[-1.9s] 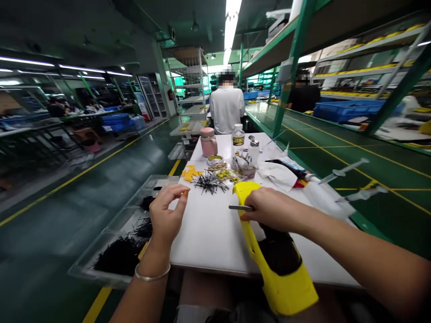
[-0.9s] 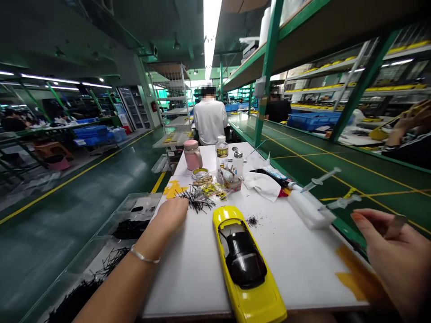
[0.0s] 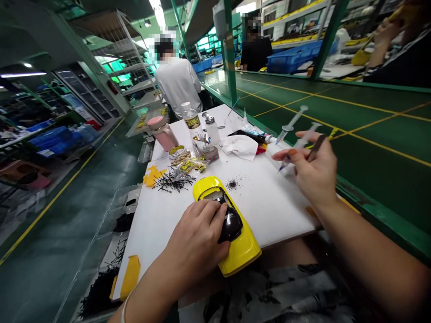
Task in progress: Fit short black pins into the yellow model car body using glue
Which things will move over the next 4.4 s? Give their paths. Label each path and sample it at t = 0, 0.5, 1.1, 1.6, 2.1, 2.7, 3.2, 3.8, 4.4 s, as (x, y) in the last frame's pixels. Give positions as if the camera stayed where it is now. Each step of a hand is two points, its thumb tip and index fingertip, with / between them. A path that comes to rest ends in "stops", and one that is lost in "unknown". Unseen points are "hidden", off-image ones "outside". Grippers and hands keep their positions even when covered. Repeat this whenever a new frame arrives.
metal tweezers: (315, 150) (305, 173) (298, 212) (274, 229) (270, 228) (298, 207) (291, 204) (287, 189) (283, 185)
glue syringe with purple tip: (298, 146) (287, 180) (275, 229) (251, 238) (249, 237) (274, 221) (271, 220) (270, 203) (278, 179)
long thin black pin: hidden hidden (199, 183) (189, 188) stops
left hand: (224, 237)/(228, 207) (218, 232)/(229, 208) (202, 198)/(208, 189) (192, 194)/(192, 193) (195, 196)/(197, 194) (195, 196)/(196, 193) (195, 196)/(196, 193) (193, 196)/(195, 194) (195, 195)/(193, 192)
right hand: (288, 148)/(296, 139) (289, 178)/(284, 180) (292, 198)/(294, 238) (249, 222)/(257, 248) (247, 224)/(254, 249) (281, 203)/(285, 225) (273, 199)/(279, 221) (258, 193)/(272, 222) (281, 163)/(281, 186)

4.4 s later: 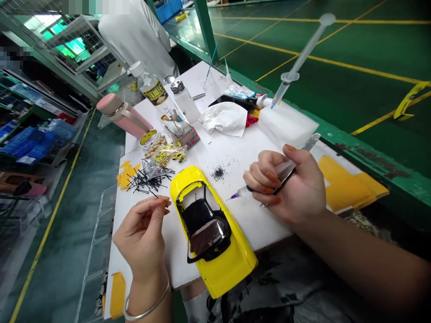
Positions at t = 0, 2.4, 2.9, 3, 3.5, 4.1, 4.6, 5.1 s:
metal tweezers: (283, 181) hidden hidden hidden (282, 276) (258, 255) (253, 256) (258, 254)
glue syringe with purple tip: (275, 169) (331, 98) stops
long thin black pin: (156, 196) hidden hidden hidden (225, 299) (221, 239) (220, 238) (224, 237)
left hand: (165, 202)/(161, 200) (146, 220)/(148, 213) unknown

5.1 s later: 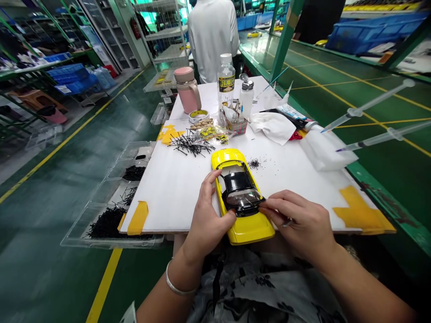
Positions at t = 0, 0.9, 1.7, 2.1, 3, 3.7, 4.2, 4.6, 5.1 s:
metal tweezers: (284, 223) (283, 231) (381, 198) (312, 150) (292, 155) (291, 155) (292, 162) (280, 172) (272, 173)
tiny short black pin: hidden hidden hidden hidden hidden (264, 167) (263, 172) (261, 183) (256, 185)
left hand: (231, 209)/(221, 172) (231, 210)/(221, 173) (236, 206)/(221, 175) (226, 201)/(214, 179) (221, 201)/(216, 189) stops
right hand: (265, 205)/(260, 207) (265, 209)/(257, 208) (338, 185)/(322, 197) (280, 160)/(283, 159) (272, 162)/(271, 162) (271, 162)/(269, 163) (271, 169)/(267, 172) (270, 178)/(264, 185) (265, 181)/(260, 186)

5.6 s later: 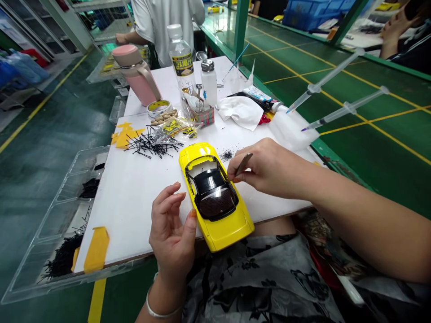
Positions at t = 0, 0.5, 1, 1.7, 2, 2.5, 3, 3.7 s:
metal tweezers: (242, 165) (254, 169) (243, 196) (242, 198) (241, 200) (241, 204) (258, 186) (243, 191)
right hand: (238, 174)/(231, 182) (253, 173)/(239, 175) (251, 190)/(233, 181) (250, 190)/(233, 182) (250, 192)/(233, 182) (249, 190)/(234, 183) (250, 183)/(243, 181) (250, 187)/(232, 183)

